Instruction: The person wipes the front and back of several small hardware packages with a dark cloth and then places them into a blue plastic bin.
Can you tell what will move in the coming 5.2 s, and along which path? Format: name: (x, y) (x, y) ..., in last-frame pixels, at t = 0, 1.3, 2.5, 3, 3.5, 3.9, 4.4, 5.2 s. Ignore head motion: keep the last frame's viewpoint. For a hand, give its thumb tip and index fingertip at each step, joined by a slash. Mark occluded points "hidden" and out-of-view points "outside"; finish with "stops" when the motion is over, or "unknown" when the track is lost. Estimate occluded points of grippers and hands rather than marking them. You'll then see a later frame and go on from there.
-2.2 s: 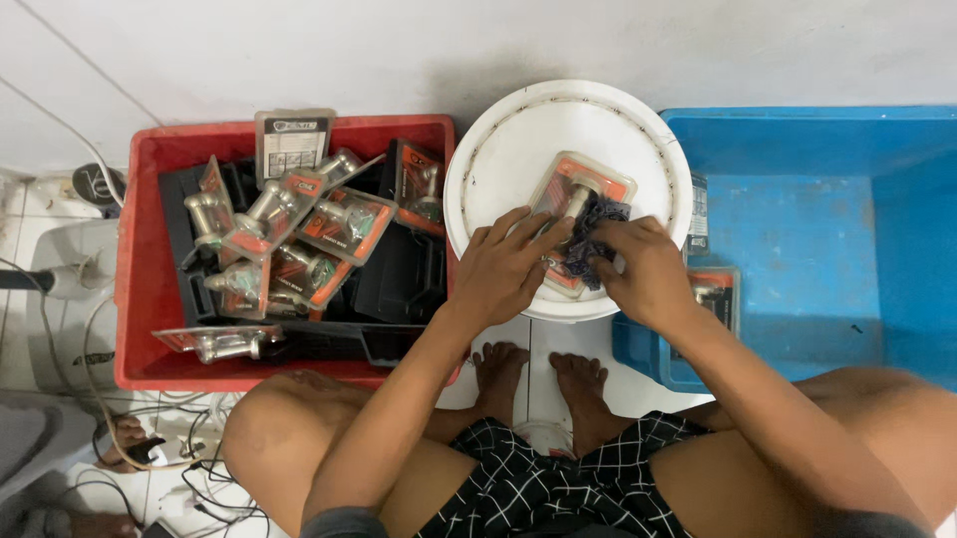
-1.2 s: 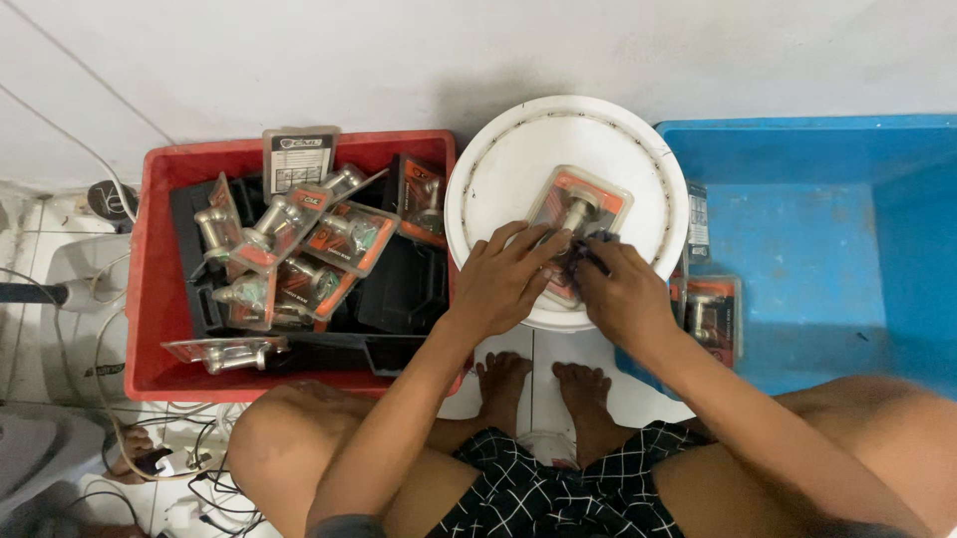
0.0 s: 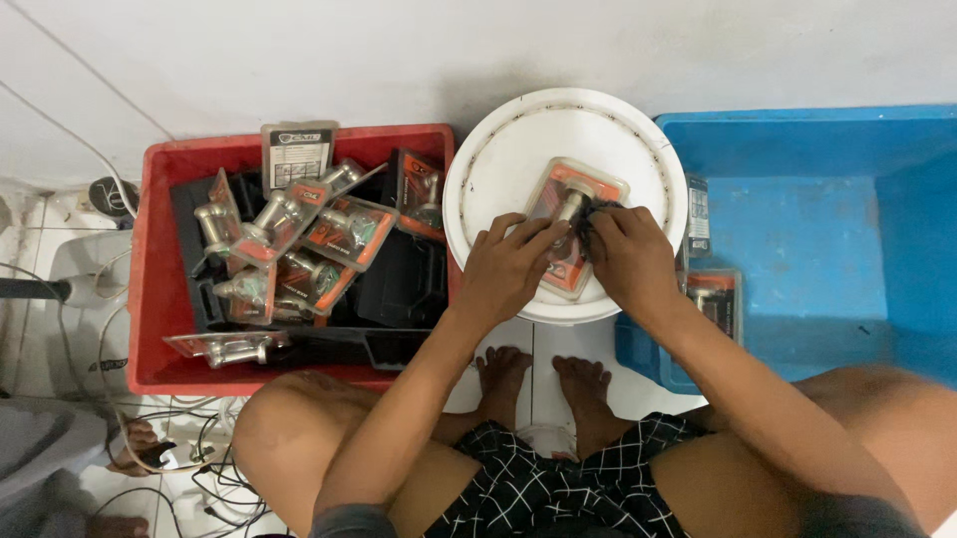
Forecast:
orange and clear door stopper blister pack: (573, 227) (572, 224) (570, 221) (557, 214) (552, 205) (552, 205) (561, 212) (568, 210)
dark blue cloth: (594, 221) (573, 267) (570, 281) (572, 256) (584, 239) (591, 227) stops
left hand: (548, 256)/(565, 227) (535, 250)/(566, 225) (532, 270)/(541, 262) (512, 263)/(539, 253) (512, 248)/(525, 240) (503, 240)/(514, 214) (519, 263)/(526, 249) (531, 281)/(525, 222)
right hand: (598, 230)/(594, 222) (569, 281)/(563, 279) (571, 287)/(565, 283) (572, 271)/(564, 264) (583, 251)/(574, 246) (601, 246)/(585, 240) (600, 242)/(586, 238) (604, 229)/(599, 218)

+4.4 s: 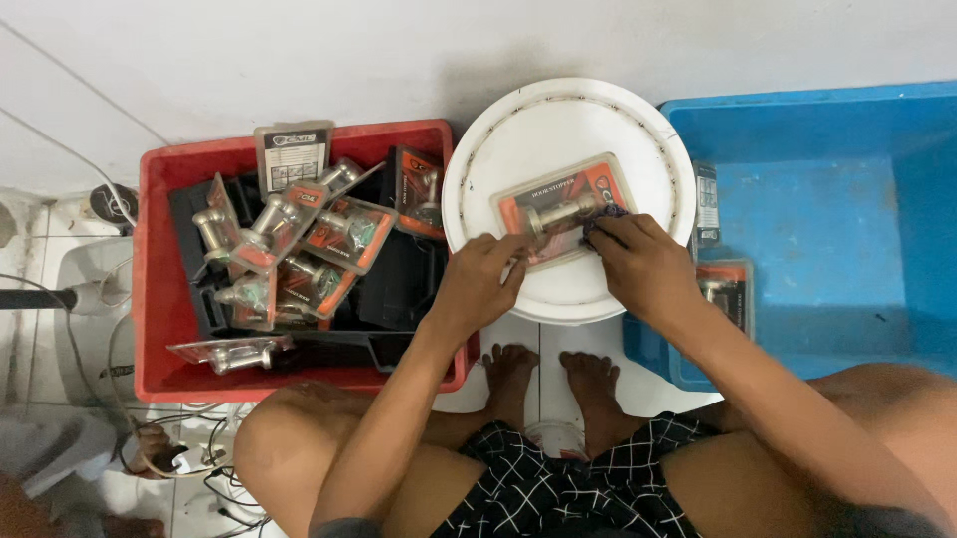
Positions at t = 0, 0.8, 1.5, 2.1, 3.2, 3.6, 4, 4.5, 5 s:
orange and clear door stopper blister pack: (564, 212) (572, 209) stops
dark blue cloth: (597, 226) (600, 221) (596, 224) (531, 253) (568, 217) (580, 221) (587, 229) (595, 214) (588, 225)
left hand: (522, 265)/(529, 251) (534, 283)/(527, 223) (541, 277)/(529, 228) (510, 269)/(532, 234) (507, 267)/(541, 225) (504, 270)/(547, 223) (504, 275)/(546, 226) (515, 276)/(546, 224) (515, 276)/(547, 223)
right hand: (605, 242)/(591, 239) (609, 229)/(604, 217) (604, 234)/(596, 225) (530, 270)/(523, 261) (577, 229)/(567, 214) (593, 233)/(582, 219) (597, 242)/(593, 229) (602, 225)/(611, 208) (589, 251)/(593, 223)

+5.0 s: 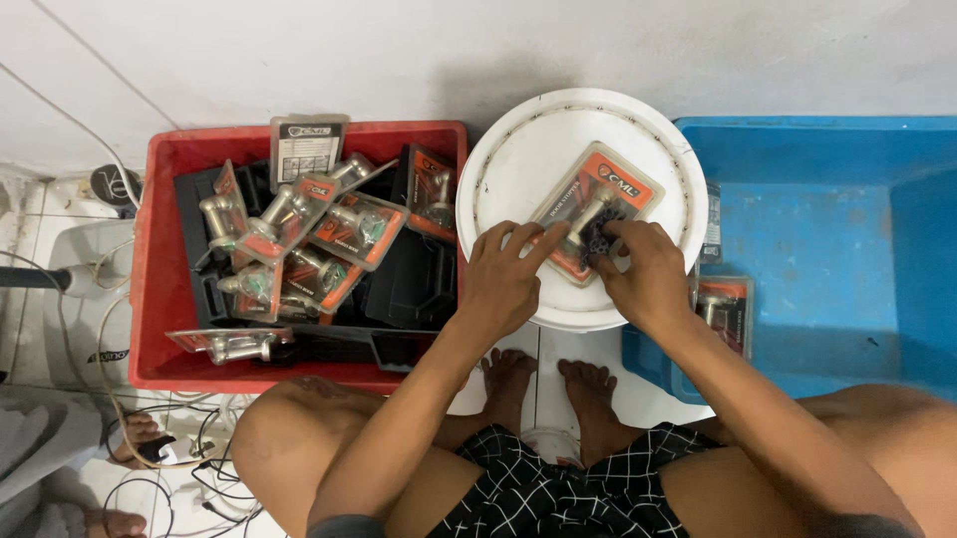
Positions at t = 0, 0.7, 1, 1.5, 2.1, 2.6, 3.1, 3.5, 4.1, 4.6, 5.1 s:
orange and clear door stopper blister pack: (594, 212) (591, 210) (591, 210) (593, 213) (591, 213) (577, 219) (577, 220) (564, 232) stops
dark blue cloth: (603, 230) (611, 221) (611, 221) (599, 241) (644, 200) (628, 231) (628, 228) (584, 247) (590, 246) (595, 215) (592, 237)
left hand: (527, 277)/(562, 226) (525, 277)/(560, 227) (524, 278)/(560, 229) (548, 271)/(562, 228) (556, 267)/(563, 226) (553, 242)/(550, 212) (578, 258)/(542, 187) (569, 274)/(563, 199) (558, 272)/(567, 209) (560, 269)/(575, 221) (552, 280)/(571, 218)
right hand: (602, 257)/(607, 229) (598, 240)/(600, 234) (606, 234)/(620, 220) (598, 250)/(603, 232) (644, 217)/(652, 199) (633, 246)/(640, 232) (640, 239)/(641, 219) (594, 254)/(584, 236) (595, 263)/(587, 255) (603, 229)/(598, 218) (591, 250)/(591, 236)

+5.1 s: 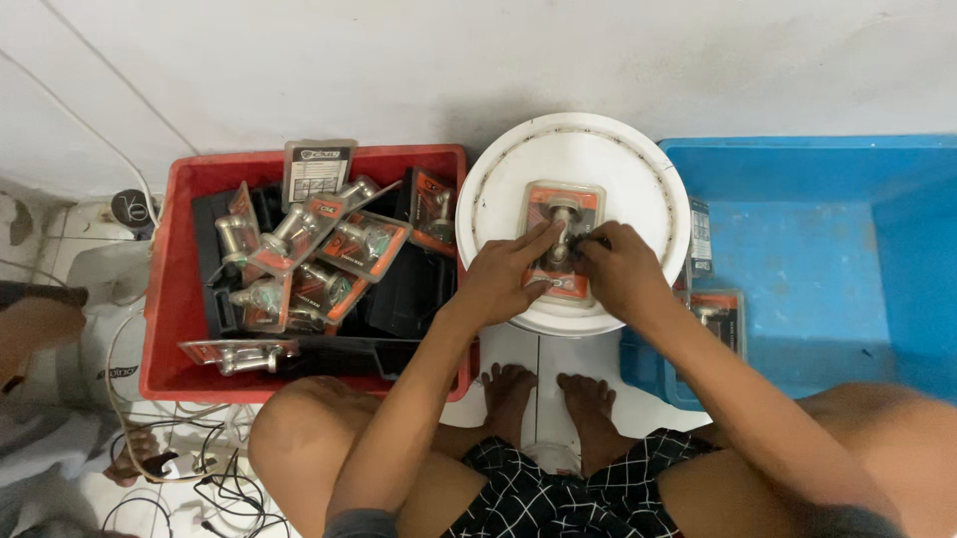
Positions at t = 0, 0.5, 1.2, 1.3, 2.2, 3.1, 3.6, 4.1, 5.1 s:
orange and clear door stopper blister pack: (561, 244) (559, 245) (559, 243) (558, 243) (560, 237) (579, 226) (560, 225) (574, 235) (577, 239)
dark blue cloth: (585, 248) (573, 283) (584, 251) (583, 230) (561, 288) (610, 246) (613, 229) (564, 232) (612, 213)
left hand: (547, 288)/(563, 228) (546, 292)/(561, 232) (537, 304)/(532, 231) (537, 301)/(531, 231) (542, 295)/(531, 230) (588, 289)/(542, 192) (543, 252)/(544, 223) (551, 267)/(558, 236) (561, 269)/(565, 238)
right hand: (584, 261)/(584, 247) (575, 294)/(572, 285) (590, 262)/(585, 254) (594, 244)/(587, 227) (564, 297)/(558, 294) (627, 250)/(625, 233) (632, 237)/(630, 218) (556, 251)/(548, 232) (621, 219)/(619, 200)

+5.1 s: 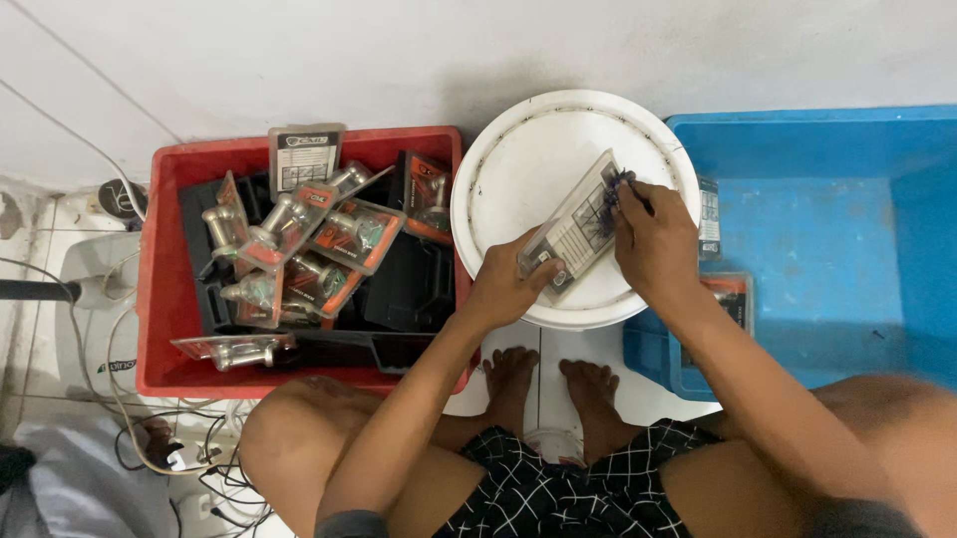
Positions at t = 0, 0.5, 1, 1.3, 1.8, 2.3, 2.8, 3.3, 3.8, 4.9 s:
dark blue cloth: (613, 200) (592, 214) (583, 216) (590, 217) (635, 223) (679, 168) (627, 212) (605, 225) (598, 203) (556, 220)
left hand: (559, 261)/(563, 228) (555, 264)/(552, 206) (546, 257)/(548, 204) (545, 254)/(549, 204) (540, 250)/(548, 206) (542, 246)/(544, 200) (543, 249)/(550, 206) (539, 253)/(547, 207) (539, 255)/(546, 208) (546, 254)/(546, 196)
right hand: (623, 206)/(621, 186) (588, 229)/(585, 209) (588, 229)/(584, 209) (584, 235)/(582, 211) (661, 177)/(654, 188) (753, 162)/(733, 168) (609, 217)/(660, 169) (623, 218)/(623, 190) (612, 230)/(606, 211) (554, 268)/(552, 226)

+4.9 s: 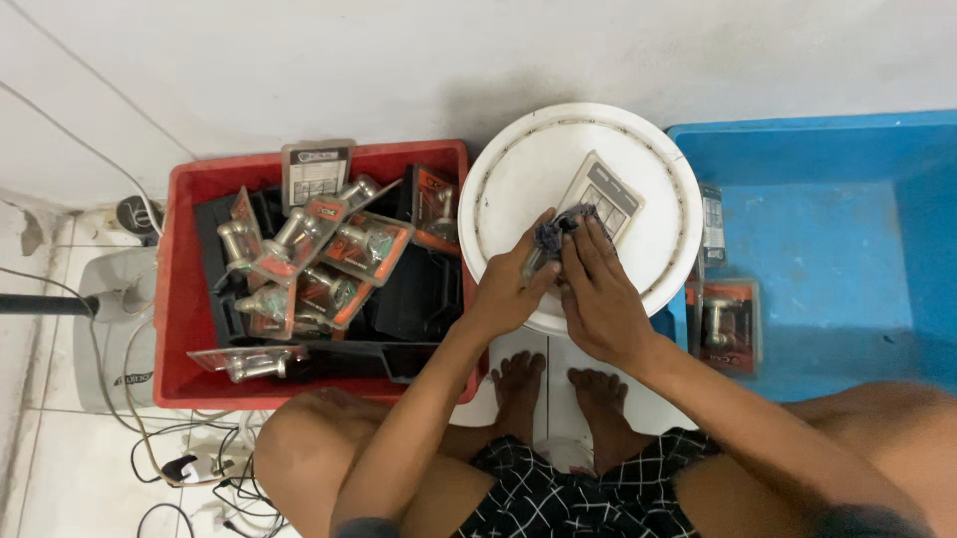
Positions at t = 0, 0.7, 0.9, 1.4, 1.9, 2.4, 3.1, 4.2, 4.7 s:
dark blue cloth: (564, 230) (582, 189) (577, 213) (562, 215) (582, 267) (589, 182) (609, 156) (598, 199) (591, 210)
left hand: (555, 263)/(553, 207) (569, 302)/(556, 211) (564, 303)/(553, 215) (562, 291)/(548, 217) (567, 300)/(554, 214) (561, 289)/(562, 223) (570, 279)/(563, 233) stops
right hand: (563, 277)/(560, 236) (561, 258)/(584, 200) (550, 284)/(575, 220) (549, 279)/(555, 219) (573, 343)/(576, 285) (578, 242)/(598, 191) (593, 217)/(610, 174) (585, 234)/(591, 208) (594, 225)/(587, 192)

